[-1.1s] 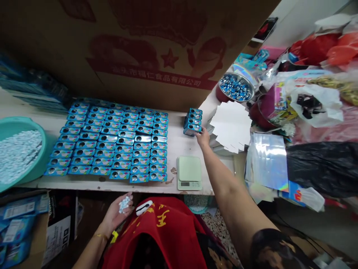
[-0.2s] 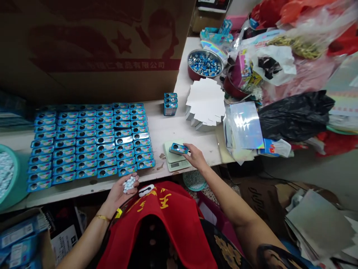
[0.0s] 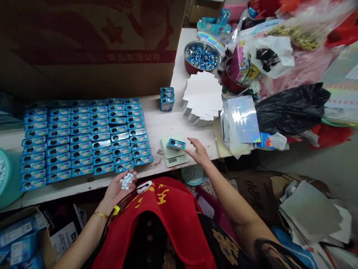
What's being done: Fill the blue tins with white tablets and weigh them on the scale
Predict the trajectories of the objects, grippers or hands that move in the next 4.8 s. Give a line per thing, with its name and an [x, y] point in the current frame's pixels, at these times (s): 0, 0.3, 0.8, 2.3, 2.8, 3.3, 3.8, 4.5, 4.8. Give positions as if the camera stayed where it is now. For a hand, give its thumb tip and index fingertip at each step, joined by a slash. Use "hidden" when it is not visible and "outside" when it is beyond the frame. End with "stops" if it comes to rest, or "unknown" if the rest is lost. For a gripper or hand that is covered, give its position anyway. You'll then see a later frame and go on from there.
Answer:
blue tin: [176, 145] [176, 145] [176, 145] [176, 145] [154, 118] [151, 118] stops
blue tin: [167, 103] [167, 103] [167, 103] [167, 103] [167, 103] [165, 102] [167, 142] [175, 141] [175, 141]
handful of white tablets: [126, 181] [128, 181] [132, 176] [123, 174] [108, 179] [108, 186] [117, 174] [121, 181] [128, 178]
left hand: [129, 174]/[131, 171] [129, 174]/[132, 170] [132, 169]/[137, 164] [125, 164]/[125, 165] [110, 171]/[109, 170] [109, 178]/[108, 177] [119, 165]/[119, 165] [123, 172]/[123, 171] [130, 171]/[133, 167]
right hand: [185, 150]/[187, 139] [190, 149]/[191, 139] [183, 150]/[186, 138] [178, 152]/[180, 138] [157, 121]/[155, 114] [164, 103]/[164, 106] [171, 144]/[170, 145] [186, 144]/[184, 139] [182, 144]/[179, 139]

